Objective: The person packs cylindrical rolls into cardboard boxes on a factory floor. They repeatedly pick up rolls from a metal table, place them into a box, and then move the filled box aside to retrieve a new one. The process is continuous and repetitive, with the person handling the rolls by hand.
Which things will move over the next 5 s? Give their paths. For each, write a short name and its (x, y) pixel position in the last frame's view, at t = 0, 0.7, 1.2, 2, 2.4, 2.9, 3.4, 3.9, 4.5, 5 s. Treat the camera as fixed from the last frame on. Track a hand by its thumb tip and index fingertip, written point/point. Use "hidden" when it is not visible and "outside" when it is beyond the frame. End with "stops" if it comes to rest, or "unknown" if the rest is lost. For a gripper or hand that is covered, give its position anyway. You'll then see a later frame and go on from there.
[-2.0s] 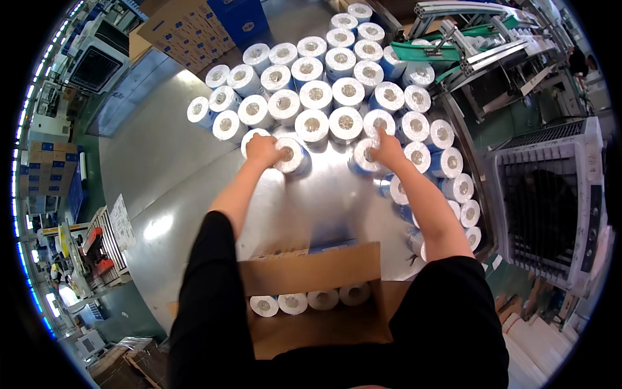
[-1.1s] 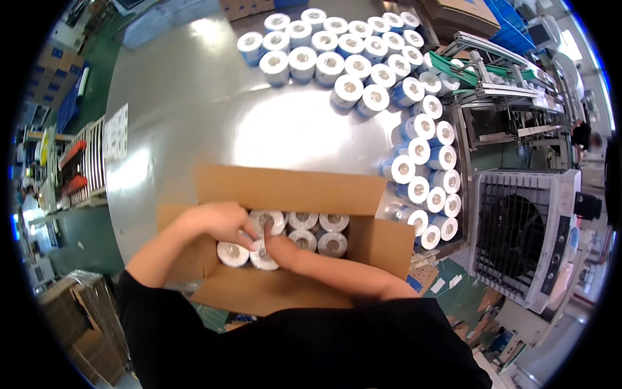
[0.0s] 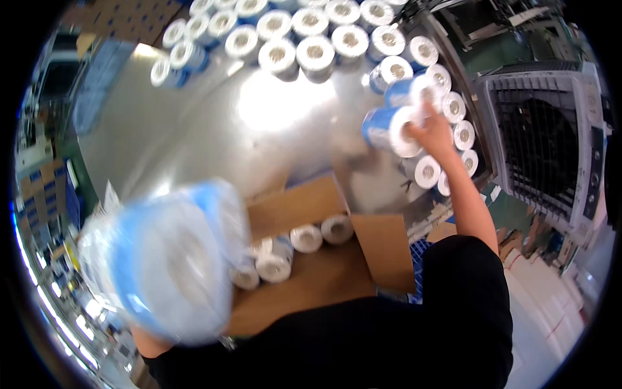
brown and blue cardboard box: (306, 253) (306, 253) (306, 253) (306, 253) (306, 253) (306, 253) (306, 253) (306, 253) (261, 235) (258, 227)
wrapped paper roll: (117, 258) (238, 292) hidden hidden hidden hidden hidden hidden hidden hidden
wrapped paper roll: (394, 130) (266, 284) hidden hidden hidden hidden hidden hidden hidden hidden
wrapped paper roll: (416, 94) (252, 258) hidden hidden hidden hidden hidden hidden hidden hidden
wrapped paper roll: (278, 57) (278, 57) (282, 56) (230, 311) (226, 295) (226, 295) (226, 295) (226, 295) (226, 295) hidden
wrapped paper roll: (315, 55) (315, 55) (322, 57) (193, 287) (204, 274) (204, 274) (204, 274) (204, 274) (204, 274) hidden
wrapped paper roll: hidden (394, 78) (393, 65) (270, 281) (234, 265) (234, 265) (234, 265) (234, 265) (234, 265) hidden
wrapped paper roll: hidden (403, 110) (395, 97) (304, 316) (260, 289) (260, 289) (260, 289) (260, 289) (260, 289) hidden
wrapped paper roll: hidden hidden hidden hidden (209, 74) (234, 51) (195, 122) (289, 293) (292, 281) hidden
wrapped paper roll: hidden hidden hidden hidden (239, 55) (266, 35) (205, 102) (265, 258) (273, 253) hidden
wrapped paper roll: hidden hidden hidden hidden (363, 75) (343, 42) (366, 106) (320, 276) (315, 245) hidden
wrapped paper roll: hidden hidden hidden hidden (326, 89) (354, 75) (363, 142) (349, 310) (328, 276) hidden
left hand: (151, 227)/(160, 205) (253, 203)/(250, 200) (319, 59)/(298, 49) (214, 314)/(212, 302) (202, 259)/(202, 251) (264, 35)/(246, 40) (171, 128)/(175, 118) (284, 281)/(288, 268) (218, 300)/(195, 286) (214, 231)/(188, 222)
right hand: (411, 129)/(424, 102) (326, 230)/(321, 215) (401, 95)/(396, 64) (313, 309)/(288, 279) (256, 280)/(239, 245) (358, 67)/(347, 44) (365, 134)/(367, 109) (351, 296)/(329, 270) (318, 249)/(321, 242) (325, 266)/(331, 234)

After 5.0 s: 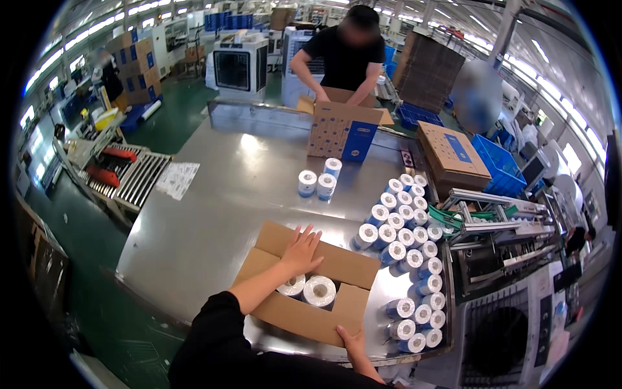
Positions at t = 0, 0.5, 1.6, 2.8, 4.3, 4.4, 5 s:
brown and blue cardboard box: (306, 287) (243, 239) (183, 155) stops
brown and blue cardboard box: hidden hidden outside (351, 359) (351, 332) (346, 330) (394, 329)
left hand: (319, 254)/(319, 238) (273, 278)/(263, 238) outside (249, 330)/(242, 307) (304, 293)/(297, 284) (301, 317)/(306, 295) (255, 311)/(255, 313)
right hand: (336, 328)/(349, 316) (289, 279)/(279, 278) (330, 350)/(328, 344) (393, 322)/(397, 309) (390, 319)/(396, 296) (400, 311)/(390, 297) (317, 321)/(317, 306)

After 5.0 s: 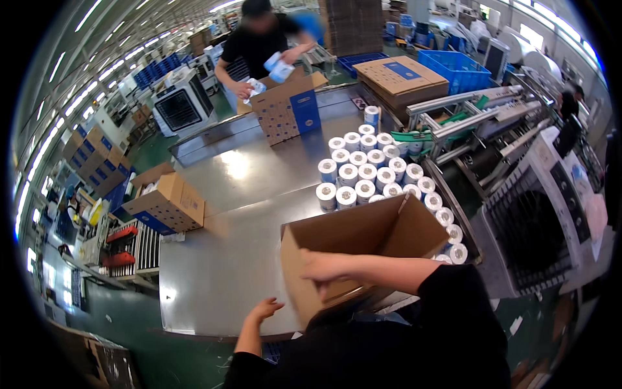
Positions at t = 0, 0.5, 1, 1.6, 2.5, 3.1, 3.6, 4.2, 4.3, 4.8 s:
brown and blue cardboard box: (360, 253) (339, 251) (346, 260) (359, 272) (352, 252) stops
wrapped paper roll: hidden (337, 192) (337, 192) (337, 192) (292, 180) (300, 287) stops
wrapped paper roll: hidden (357, 196) (357, 196) (357, 196) (312, 187) (296, 271) stops
wrapped paper roll: hidden hidden (430, 258) (430, 258) (456, 237) (320, 293) (325, 288) stops
wrapped paper roll: hidden hidden (448, 267) (448, 267) (480, 215) (323, 268) stops
wrapped paper roll: hidden hidden hidden hidden (379, 184) (379, 184) (368, 193) (337, 216) (363, 256) (347, 290)
wrapped paper roll: hidden hidden hidden hidden (391, 200) (391, 200) (387, 205) (353, 222) (377, 257) (345, 268)
wrapped paper roll: hidden hidden (420, 236) (420, 236) (420, 236) (420, 236) (418, 238) (439, 211) (423, 204) (371, 290)
wrapped paper roll: hidden hidden hidden (442, 233) (442, 233) (442, 233) (441, 239) (461, 195) (450, 175) (371, 263)
left hand: (275, 293)/(279, 296) (273, 278)/(273, 281) (284, 279)/(274, 272) (338, 242)/(327, 246) (307, 176)/(311, 177) (311, 278)/(315, 275) (380, 211)/(376, 200) (339, 204)/(346, 206) (355, 249)/(357, 246) (351, 286)/(350, 280)
right hand: (300, 272)/(302, 261) (406, 240)/(414, 219) (400, 261)/(404, 255) (397, 285)/(400, 274) (461, 240)/(475, 234) (317, 285)/(318, 279) (423, 241)/(443, 241) (449, 218)/(462, 207) (437, 215)/(450, 196) (372, 284)/(371, 275)

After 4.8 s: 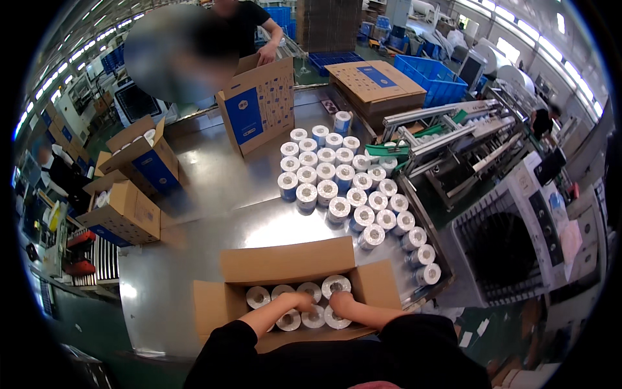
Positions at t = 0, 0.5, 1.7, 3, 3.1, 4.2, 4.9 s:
wrapped paper roll: hidden (337, 209) (320, 234) (248, 321) stops
wrapped paper roll: hidden (354, 198) (341, 218) (245, 294) stops
wrapped paper roll: hidden hidden (373, 247) (279, 316) stops
wrapped paper roll: hidden hidden (385, 228) (274, 291) stops
wrapped paper roll: hidden hidden hidden (310, 189) (310, 189) (335, 300) (303, 318)
wrapped paper roll: hidden hidden hidden (328, 191) (328, 191) (317, 281) (297, 292)
wrapped paper roll: hidden hidden hidden hidden hidden (373, 224) (331, 314)
wrapped paper roll: hidden hidden hidden hidden hidden (395, 198) (326, 287)
left hand: (318, 314)/(315, 306) (193, 207)/(211, 177) (331, 231)/(337, 234) (280, 244)/(279, 243) (287, 223)/(284, 219) (313, 296)/(313, 288) (305, 314)/(310, 305)
right hand: (338, 310)/(337, 300) (337, 313)/(335, 295) (374, 247)/(384, 232) (309, 265)/(306, 257) (334, 235)/(337, 228) (387, 231)/(397, 211) (331, 308)/(328, 290)

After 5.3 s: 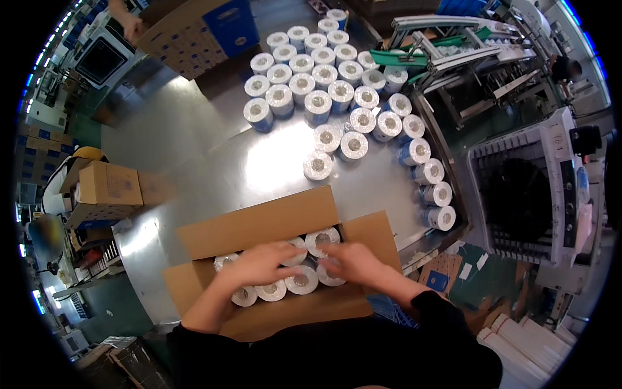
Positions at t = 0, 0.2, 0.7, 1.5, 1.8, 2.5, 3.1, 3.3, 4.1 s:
brown and blue cardboard box: (280, 265) (280, 265) (280, 265) (280, 265) (280, 265) (280, 265) (280, 265) (280, 265) (267, 262)
wrapped paper roll: (318, 166) (318, 166) (319, 171) (229, 313) (224, 309) stops
wrapped paper roll: (327, 139) (327, 139) (323, 141) (206, 280) stops
wrapped paper roll: (354, 146) (354, 146) (354, 157) (300, 313) (257, 305) (258, 302) stops
wrapped paper roll: (363, 121) (363, 121) (363, 129) (279, 265) (241, 268) stops
wrapped paper roll: hidden hidden hidden (241, 128) (241, 128) (254, 113) (221, 172) (310, 273) (291, 297)
wrapped paper roll: hidden hidden hidden (263, 113) (263, 113) (279, 103) (259, 189) (300, 292) (274, 265)
wrapped paper roll: hidden hidden hidden hidden (382, 157) (390, 158) (368, 198) (383, 177) (333, 275)
wrapped paper roll: hidden hidden hidden hidden (387, 132) (394, 130) (383, 174) (409, 155) (317, 241)
left hand: (301, 273)/(305, 253) (289, 179)/(294, 166) (321, 165)/(323, 158) (224, 313)/(224, 296) (220, 296)/(222, 287) (274, 102)/(258, 106) (211, 177)/(222, 169) (279, 269)/(283, 258) (234, 285)/(220, 268)
right hand: (325, 262)/(322, 246) (364, 174)/(369, 160) (355, 157)/(364, 130) (316, 300)/(294, 262) (259, 300)/(246, 272) (395, 156)/(396, 129) (374, 193)/(386, 174) (395, 179)/(407, 161) (345, 258)/(353, 233)

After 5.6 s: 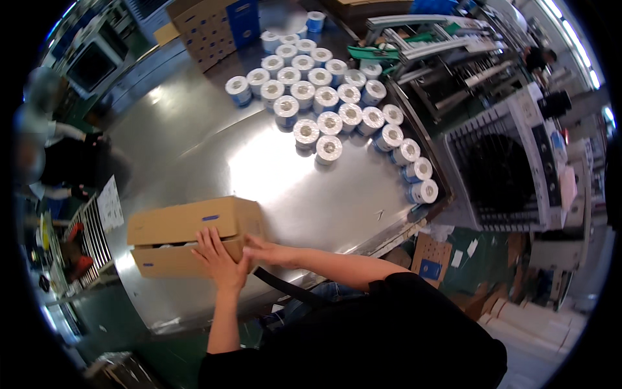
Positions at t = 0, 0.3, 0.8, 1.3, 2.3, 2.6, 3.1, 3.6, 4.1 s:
brown and blue cardboard box: (194, 236) (161, 217) (82, 264) stops
brown and blue cardboard box: hidden hidden hidden (343, 388) outside outside (320, 259) (299, 240) (298, 232)
wrapped paper roll: (424, 192) (424, 192) (392, 169) (367, 130) hidden hidden hidden hidden hidden
left hand: (234, 249)/(209, 228) (167, 217)/(144, 203) (271, 328)/(245, 327) (321, 368)/(304, 379) outside unknown
right hand: (254, 244)/(259, 234) (365, 207)/(382, 192) (394, 171)/(405, 162) (358, 126)/(352, 136) (342, 283)/(326, 278) (360, 257)/(354, 243) (392, 209)/(389, 202) (392, 234)/(388, 245) (337, 213)/(333, 215)

